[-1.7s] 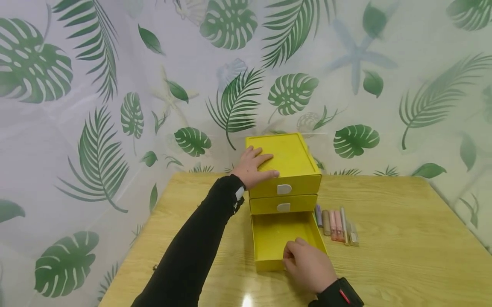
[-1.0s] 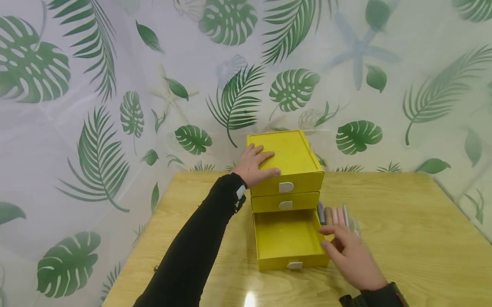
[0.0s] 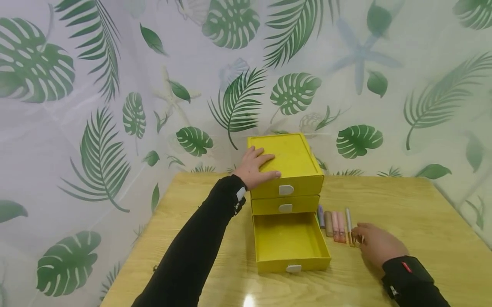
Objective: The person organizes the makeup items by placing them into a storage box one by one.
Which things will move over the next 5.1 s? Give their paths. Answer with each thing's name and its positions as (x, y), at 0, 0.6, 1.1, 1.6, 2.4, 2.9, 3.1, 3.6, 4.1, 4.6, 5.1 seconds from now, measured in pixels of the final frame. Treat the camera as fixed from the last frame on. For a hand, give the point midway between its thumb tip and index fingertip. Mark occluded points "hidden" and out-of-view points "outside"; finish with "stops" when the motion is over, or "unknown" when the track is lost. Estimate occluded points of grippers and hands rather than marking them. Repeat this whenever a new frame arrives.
small clear and gold cosmetic tube: (357, 238) (359, 239) (362, 246) (355, 245) (303, 247) (300, 254) (299, 255) (298, 256) hidden hidden hidden
slim silver makeup pencil: (349, 226) (349, 226) (349, 226) (349, 226) (349, 226) (349, 226) (349, 226) (349, 226) (349, 226) (347, 226) (354, 243)
right hand: (355, 231) (356, 233) (360, 242) (349, 239) (302, 239) (300, 242) (301, 242) (304, 240) (341, 220) (348, 229) (353, 237)

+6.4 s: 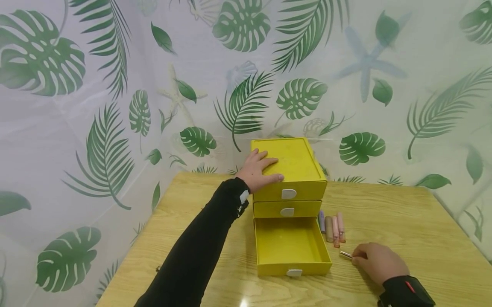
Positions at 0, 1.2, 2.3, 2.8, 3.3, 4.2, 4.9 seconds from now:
slim silver makeup pencil: (348, 256) (293, 242) (291, 255) (297, 260) stops
pink lip gloss tube: (341, 228) (341, 228) (341, 228) (341, 228) (341, 228) (349, 237) (354, 238)
right hand: (350, 250) (297, 238) (296, 244) (310, 227) (347, 219) (348, 228) (354, 234)

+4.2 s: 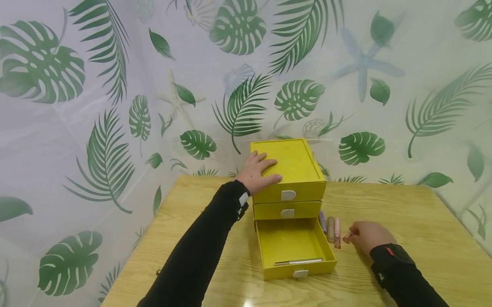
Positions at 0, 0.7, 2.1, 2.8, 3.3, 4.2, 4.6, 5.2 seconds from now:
pink lip gloss tube: (348, 237) (354, 238) (307, 234) (295, 249) (295, 252) (304, 258) stops
right hand: (349, 229) (355, 235) (307, 228) (297, 241) (298, 243) (322, 218) (339, 225) (340, 233)

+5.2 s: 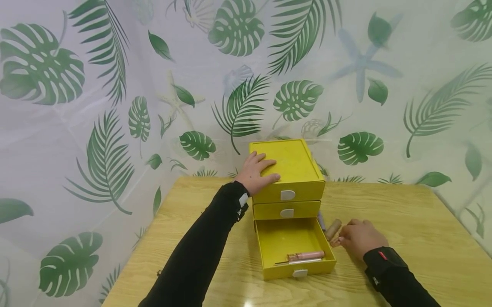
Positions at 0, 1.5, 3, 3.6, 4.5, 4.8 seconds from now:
pink lip gloss tube: (338, 240) (331, 238) (294, 252) (293, 252) (301, 250) (301, 250)
right hand: (339, 233) (331, 235) (299, 241) (299, 241) (315, 221) (327, 222)

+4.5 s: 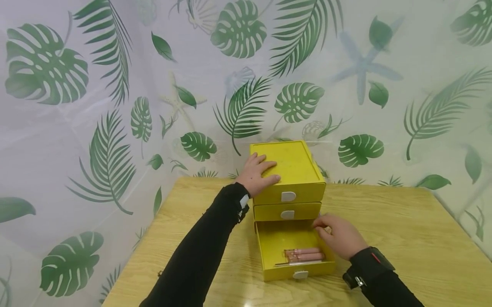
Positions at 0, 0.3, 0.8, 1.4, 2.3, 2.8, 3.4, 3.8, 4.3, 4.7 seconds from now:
beige-brown cosmetic tube: (335, 230) (335, 230) (332, 233) (336, 238) (335, 244) (332, 236) (303, 234) (294, 238) (295, 246) (294, 245)
right hand: (315, 223) (327, 224) (334, 225) (334, 228) (334, 237) (332, 231) (305, 230) (297, 231) (297, 238) (299, 237)

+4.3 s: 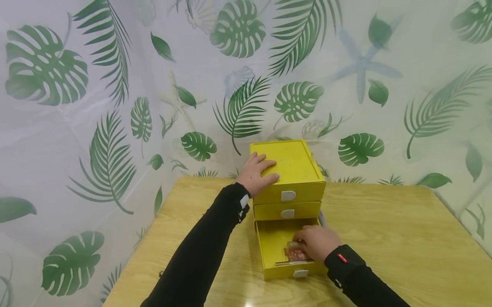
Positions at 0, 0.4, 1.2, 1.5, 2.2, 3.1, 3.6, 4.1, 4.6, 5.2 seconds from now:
lavender cosmetic tube: (322, 220) (322, 220) (322, 220) (322, 220) (324, 222) (333, 232) (339, 232) (339, 241) (335, 238) (314, 226)
right hand: (297, 237) (299, 236) (312, 220) (326, 215) (326, 220) (331, 224) (336, 225) (337, 234) (334, 231) (315, 222)

